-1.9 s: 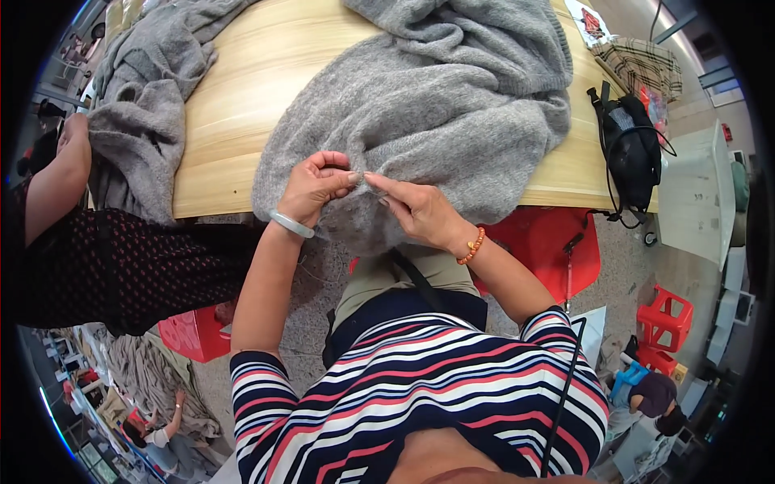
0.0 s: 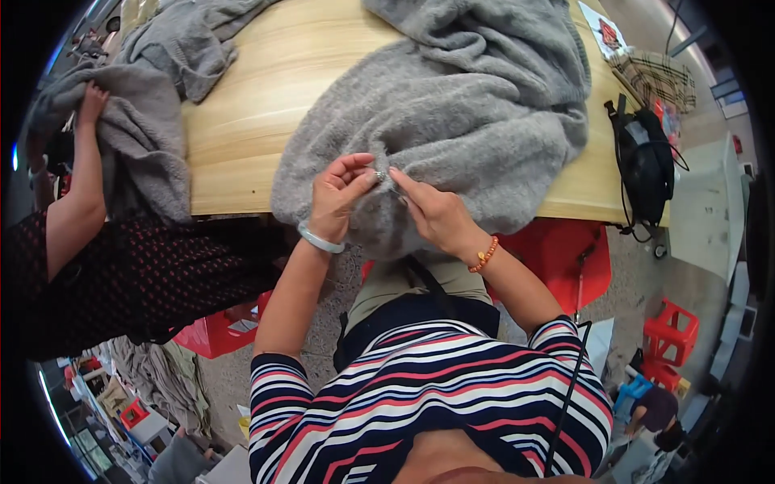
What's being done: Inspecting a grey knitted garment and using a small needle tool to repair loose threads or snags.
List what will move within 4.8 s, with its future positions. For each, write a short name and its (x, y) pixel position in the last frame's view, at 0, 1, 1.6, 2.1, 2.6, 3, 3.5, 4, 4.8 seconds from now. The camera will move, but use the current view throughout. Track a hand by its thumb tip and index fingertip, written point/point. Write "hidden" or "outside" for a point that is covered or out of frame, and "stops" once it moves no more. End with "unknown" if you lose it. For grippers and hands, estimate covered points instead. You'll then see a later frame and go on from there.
grey knitted garment: (448, 111) (455, 123) (457, 123) (455, 120) (459, 121) (461, 122) (465, 124) stops
metal needle tool with wire loop: (389, 184) (410, 190) (399, 180) (395, 181) (395, 181) (401, 190) (406, 193) stops
left hand: (373, 176)/(368, 155) (392, 188)/(392, 173) (385, 178)/(384, 175) (382, 180)/(383, 174) (381, 179)/(383, 170) (384, 182)/(385, 174) (392, 202)/(391, 185) (376, 187)/(375, 181) (385, 185)/(392, 178)
right hand: (409, 202)/(396, 169) (427, 213)/(421, 181) (419, 202)/(410, 171) (411, 202)/(402, 169) (412, 199)/(403, 167) (418, 212)/(410, 179) (421, 212)/(415, 179) (420, 211)/(419, 180) (420, 210)/(419, 190)

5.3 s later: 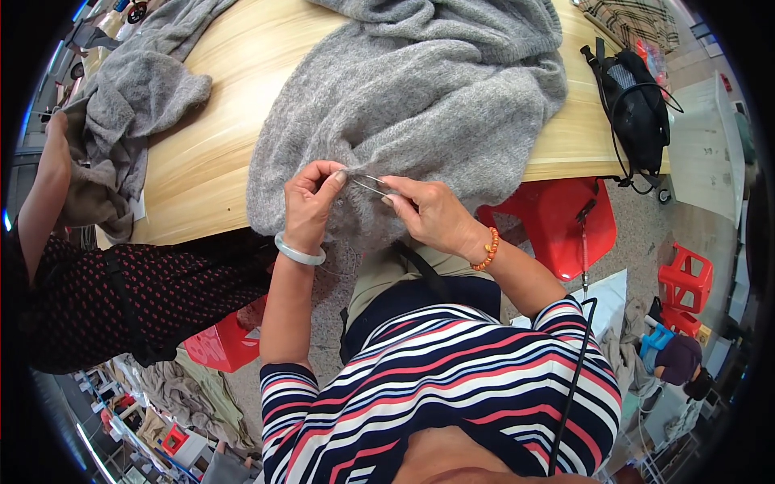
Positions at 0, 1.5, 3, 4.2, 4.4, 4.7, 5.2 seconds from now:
grey knitted garment: (421, 99) (439, 67) (421, 62) (415, 53) stops
metal needle tool with wire loop: (371, 185) (377, 181) (374, 173) (376, 171) (373, 168) (372, 167) (369, 163)
left hand: (343, 174)/(345, 172) (360, 178)/(364, 166) (358, 168)/(354, 162) (360, 165)/(359, 157) (356, 162)/(355, 155) (354, 162)/(352, 157) (352, 156)/(348, 153)
right hand: (392, 200)/(385, 183) (387, 194)/(384, 173) (382, 184)/(381, 165) (384, 182)/(384, 164) (385, 179)/(383, 162) (383, 180)/(382, 163) (389, 178)/(384, 159)

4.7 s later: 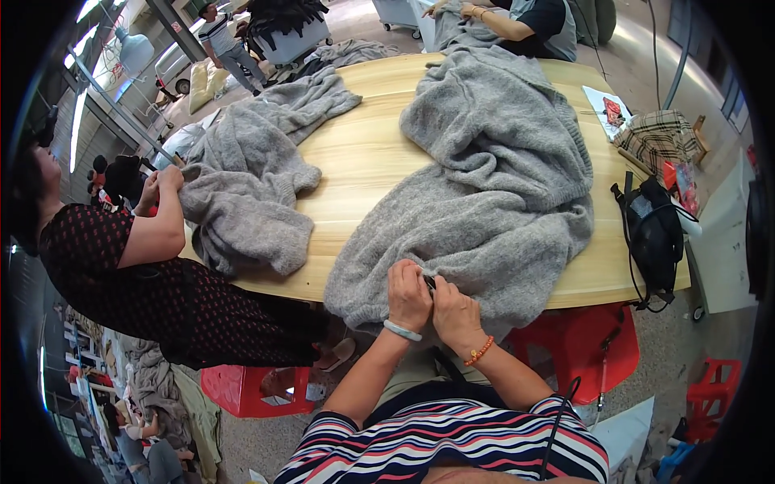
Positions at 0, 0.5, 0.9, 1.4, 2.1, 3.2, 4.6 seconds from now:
grey knitted garment: (478, 200) (477, 195) (480, 207) (480, 233) stops
metal needle tool with wire loop: (430, 283) (429, 279) (431, 281) (431, 279) (439, 274) (452, 285) (452, 287)
left hand: (418, 276)/(418, 271) (417, 271)/(415, 268) (415, 271)/(414, 269) (412, 267)/(410, 268) (426, 277)/(424, 276) (430, 288)/(427, 276) (427, 287)/(427, 286)
right hand: (437, 294)/(439, 282) (442, 294)/(440, 279) (441, 295)/(442, 284) (440, 288)/(442, 280) (464, 283)/(469, 281) (461, 293)/(458, 295) (467, 296)/(463, 294)

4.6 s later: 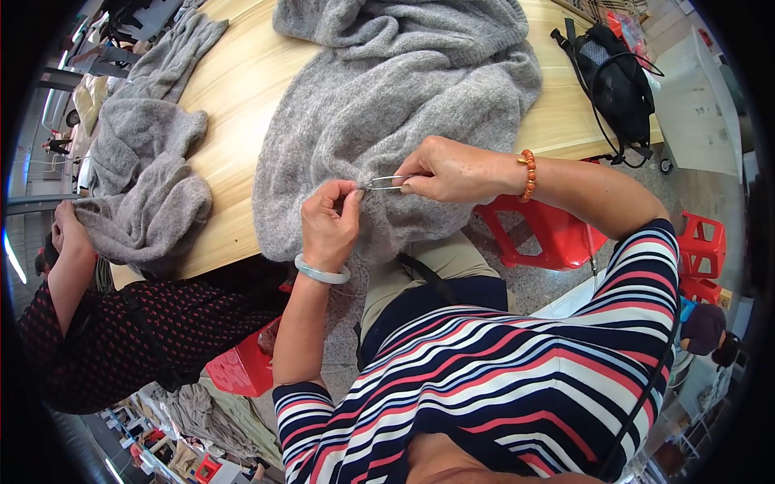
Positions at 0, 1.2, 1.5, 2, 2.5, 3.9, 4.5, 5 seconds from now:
grey knitted garment: (400, 104) (384, 73) (385, 70) (388, 84) (398, 107) (397, 109) (393, 117) (394, 117)
metal needle tool with wire loop: (385, 183) (382, 183) (387, 189) (377, 194) (369, 193) (359, 206) (410, 149) (390, 157)
left hand: (357, 193)/(356, 191) (358, 184)/(360, 185) (369, 183)/(367, 187) (352, 183)/(354, 185) (344, 186)/(345, 184) (364, 207)/(354, 183) (327, 233)/(329, 211) (349, 229)/(351, 211)
right hand: (406, 189)/(402, 187) (402, 190)/(398, 191) (406, 195)/(397, 192) (402, 198)/(391, 192) (399, 204)/(386, 189) (379, 206)/(383, 203) (429, 165)/(431, 153) (407, 166)/(406, 152)

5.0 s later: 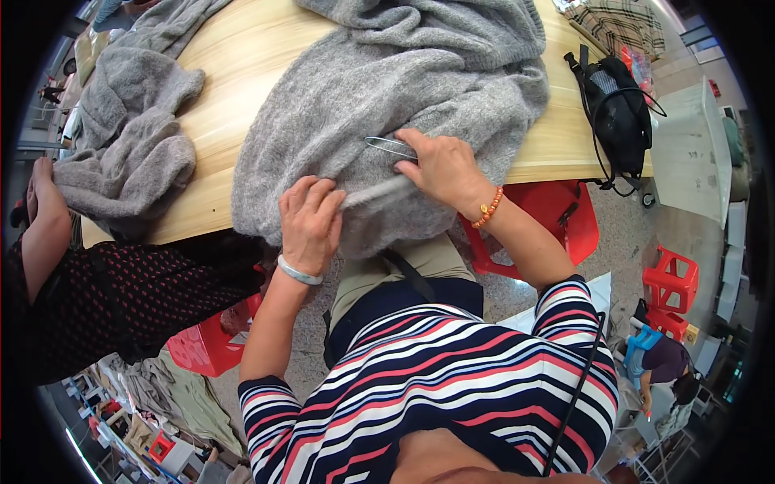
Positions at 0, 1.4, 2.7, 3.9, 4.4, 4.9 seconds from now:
grey knitted garment: (402, 106) (382, 88) (388, 82) (392, 64) (388, 55) (382, 48)
metal needle tool with wire loop: (390, 146) hidden (348, 136) (344, 180) (355, 177) (357, 164)
left hand: (336, 213)/(342, 194) (288, 165)/(298, 158) (335, 185)/(331, 178) (352, 205)/(350, 197) (354, 195)/(354, 186) (361, 194)/(359, 187)
right hand: (405, 158)/(406, 143) (394, 42)/(387, 36) (351, 171)/(348, 164) (367, 198)/(367, 187) (372, 188)/(373, 181) (375, 187)/(374, 180)

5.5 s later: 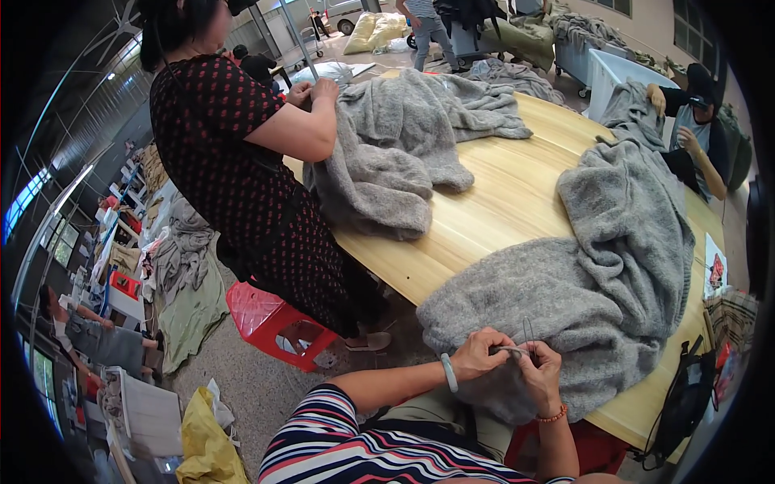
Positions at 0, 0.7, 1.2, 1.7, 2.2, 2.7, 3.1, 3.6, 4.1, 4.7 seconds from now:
grey knitted garment: (587, 276) (588, 281) (570, 316) (572, 331) stops
metal needle tool with wire loop: (529, 333) (523, 339) (538, 344) (513, 373) (515, 360) (518, 361) (519, 374) (515, 357) stops
left hand: (505, 355)/(509, 349) (506, 360)/(511, 354) (502, 348)/(503, 346) (501, 361)/(507, 353) (508, 351)/(513, 348) (508, 350)/(519, 343) (514, 342)/(525, 324) (508, 343)/(514, 329) (499, 349)/(511, 330) (504, 349)/(519, 329)
right hand: (518, 354)/(518, 349) (518, 359)/(520, 360) (539, 372)/(547, 354) (515, 389)/(520, 378) (513, 379)/(534, 348) (516, 385)/(528, 356) (518, 397)/(529, 371) (515, 379)/(525, 352) stops

